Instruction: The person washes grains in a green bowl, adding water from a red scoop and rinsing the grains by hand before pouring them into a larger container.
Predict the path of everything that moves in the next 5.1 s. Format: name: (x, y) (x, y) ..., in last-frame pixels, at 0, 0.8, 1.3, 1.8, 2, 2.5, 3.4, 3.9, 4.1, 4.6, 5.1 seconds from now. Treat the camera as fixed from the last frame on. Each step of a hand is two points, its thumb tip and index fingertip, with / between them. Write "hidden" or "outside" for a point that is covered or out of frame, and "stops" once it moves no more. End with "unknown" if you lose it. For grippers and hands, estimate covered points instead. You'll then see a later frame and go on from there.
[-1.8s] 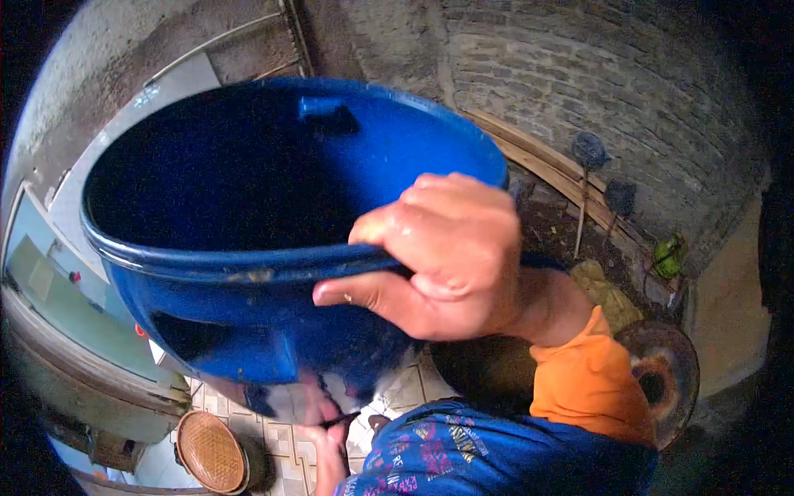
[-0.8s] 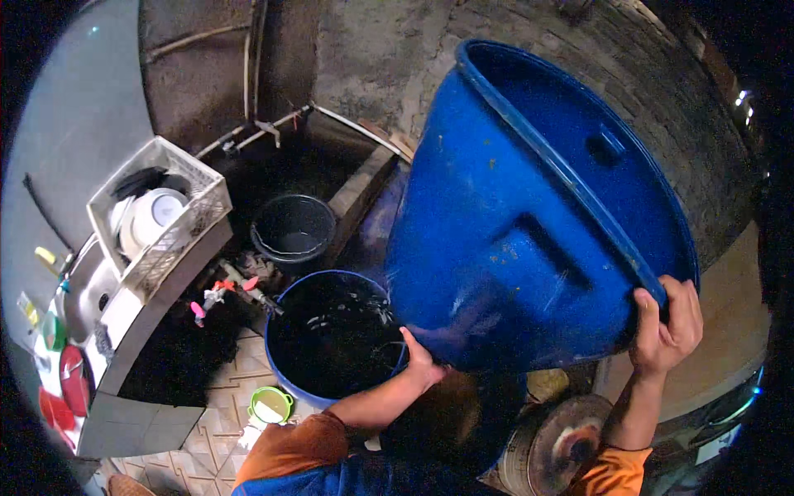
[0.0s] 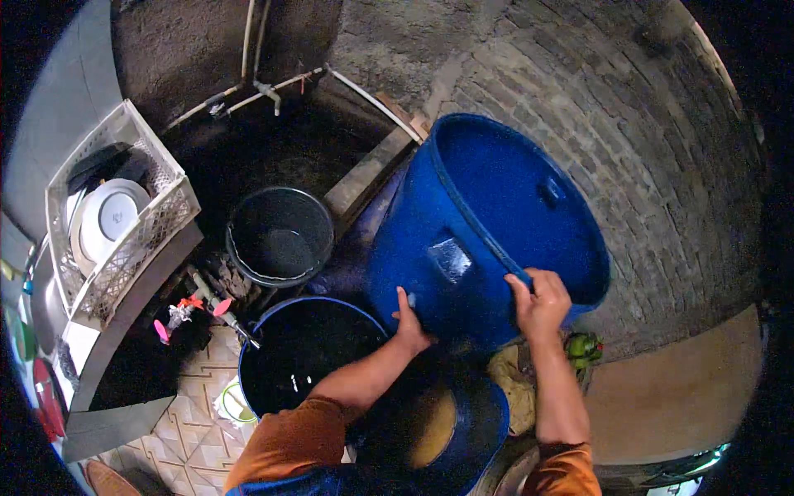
large blue plastic barrel: (484, 236) (449, 267) stops
green two-handled bowl of grains: (236, 401) (236, 401) (236, 401) (236, 401) (236, 401) (236, 401) (236, 401) (254, 395) (248, 399) (242, 401) (229, 410)
left hand: (397, 289)/(432, 294) (393, 306)/(379, 289) (309, 402)/(293, 375) (282, 489)/(265, 474) (268, 492)/(255, 481) outside outside outside outside outside outside
right hand: (511, 279)/(526, 277) (421, 322)/(436, 301) (423, 459)/(437, 446) (408, 489)/(417, 481) (407, 493)/(416, 483) (372, 485)/(375, 477) (275, 428)/(283, 427) (270, 406)/(269, 408) (267, 408)/(269, 407) (261, 408)/(261, 406) (255, 420)/(254, 417)

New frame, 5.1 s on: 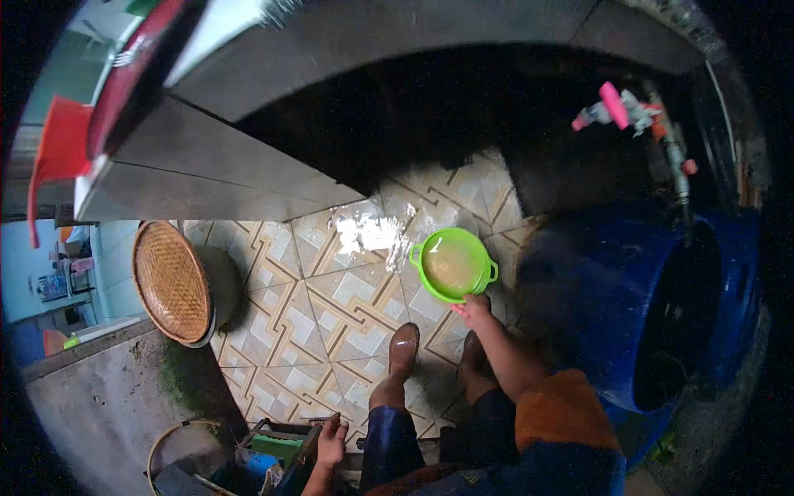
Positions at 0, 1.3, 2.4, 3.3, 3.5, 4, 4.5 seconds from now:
green two-handled bowl of grains: (453, 264) (288, 396) (399, 236) (385, 222) (392, 209) (377, 208) (382, 206)
left hand: (346, 424)/(338, 415) (266, 431)/(240, 359) (375, 371)/(304, 280) (381, 351)/(254, 279) (391, 353)/(243, 283) (381, 361)/(220, 298) (412, 372)/(213, 310)
right hand: (462, 293)/(460, 287) (487, 261)/(443, 278) (483, 147)/(471, 153) (460, 145)/(446, 148) (461, 146)/(451, 147) (454, 138)/(434, 145) (447, 145)/(423, 153)

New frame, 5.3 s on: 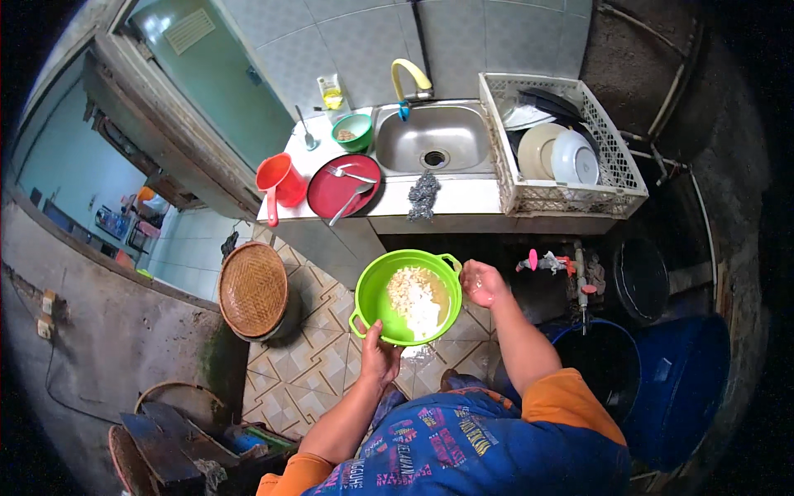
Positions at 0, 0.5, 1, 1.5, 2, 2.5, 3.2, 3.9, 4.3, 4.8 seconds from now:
green two-handled bowl of grains: (408, 298) (370, 321) (348, 346) (323, 361) (302, 375) (335, 332) (372, 336) (432, 322) (415, 318) (407, 317)
red water scoop: (280, 181) (280, 181) (280, 181) (280, 181) (269, 199) (575, 350) (562, 377) (517, 311) (442, 309) (399, 272)
left hand: (379, 320)/(382, 307) (345, 350)/(353, 334) (324, 375)/(334, 360) (305, 392)/(304, 377) (278, 401)/(290, 387) (305, 354)/(321, 341) (338, 355)/(352, 342) (400, 342)/(398, 322) (392, 340)/(386, 320) (384, 341)/(375, 322)
right hand: (470, 276)/(467, 280) (483, 275)/(482, 270) (461, 278)/(461, 264) (289, 206)/(299, 211) (279, 224)/(275, 236) (585, 406)/(582, 401) (551, 393)/(552, 392) (563, 368)/(562, 358) (508, 356)/(510, 343) (471, 334)/(469, 323)

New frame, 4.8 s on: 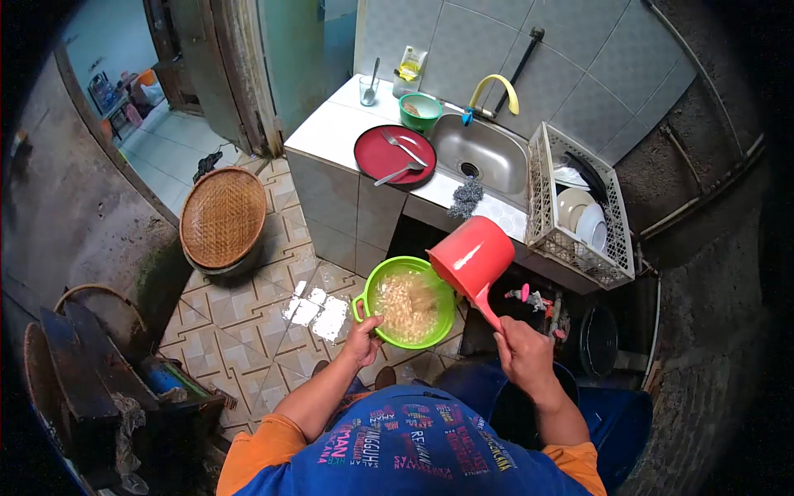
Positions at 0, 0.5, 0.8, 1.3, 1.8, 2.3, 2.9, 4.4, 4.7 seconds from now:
green two-handled bowl of grains: (408, 303) (408, 306) (398, 302) (394, 308) (408, 312) (411, 315) (402, 306) (417, 318) (415, 313)
red water scoop: (473, 258) (493, 231) (521, 213) (518, 194) stops
left hand: (379, 319)/(370, 297) (374, 321)/(369, 300) (367, 323)/(364, 301) (357, 332)/(357, 308) (374, 333)/(367, 307) (382, 336)/(374, 312) (369, 328)/(360, 305) (379, 316)/(385, 309) (387, 328)/(385, 301)
right hand: (500, 334)/(503, 324) (512, 302)/(513, 290) (541, 258)/(530, 254) (538, 234)/(525, 231) (425, 300)/(420, 284) (417, 317)/(407, 308) (470, 290)/(472, 278) (462, 311)/(458, 305) (476, 297)/(462, 296)

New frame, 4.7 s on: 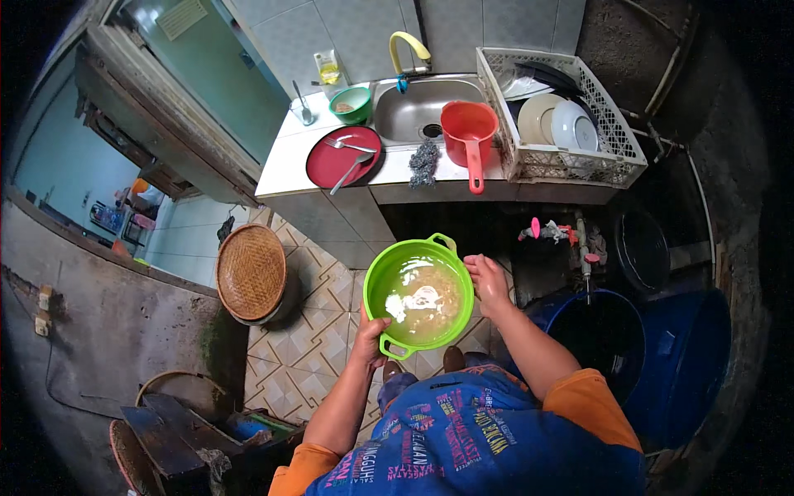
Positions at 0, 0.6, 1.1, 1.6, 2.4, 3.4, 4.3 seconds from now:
green two-handled bowl of grains: (418, 295) (418, 283) (414, 267) (411, 258) (413, 252) (412, 244) (414, 239)
left hand: (387, 320)/(386, 294) (395, 310)/(378, 272) (397, 288)/(373, 257) (397, 273)/(370, 248) (401, 264)/(372, 238) (406, 258)/(364, 238) (412, 255)/(364, 235)
right hand: (477, 256)/(465, 260) (476, 258)/(461, 262) (458, 245)/(444, 249) (456, 242)/(444, 243) (455, 240)/(445, 240) (453, 240)/(438, 239) (454, 239)/(432, 239)

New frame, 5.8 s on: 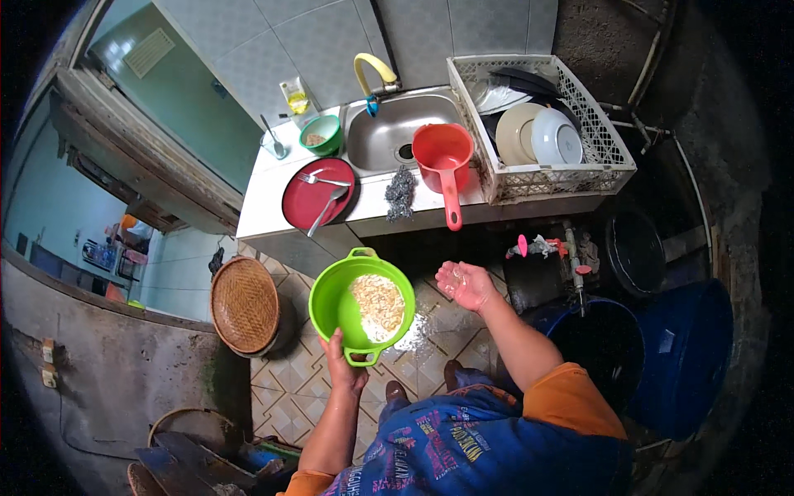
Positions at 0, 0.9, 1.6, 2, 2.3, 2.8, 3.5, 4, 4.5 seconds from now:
green two-handled bowl of grains: (361, 305) (372, 345) (415, 350) (416, 350) (419, 346) (442, 351) (427, 340) (412, 332) (409, 335)
left hand: (336, 330)/(334, 321) (348, 377)/(355, 363) (391, 373)/(371, 343) (392, 371)/(377, 342) (391, 369)/(380, 341) (410, 367)/(398, 332) (393, 351)/(393, 332) (378, 345)/(379, 328) (375, 352)/(374, 335)
right hand: (459, 261)/(447, 264) (469, 283)/(470, 272) (418, 336)/(411, 326) (435, 331)/(434, 327) (454, 328)/(444, 327) (435, 339)/(436, 331) (491, 321)/(491, 330) (630, 306)/(620, 311) (721, 209)/(729, 204)

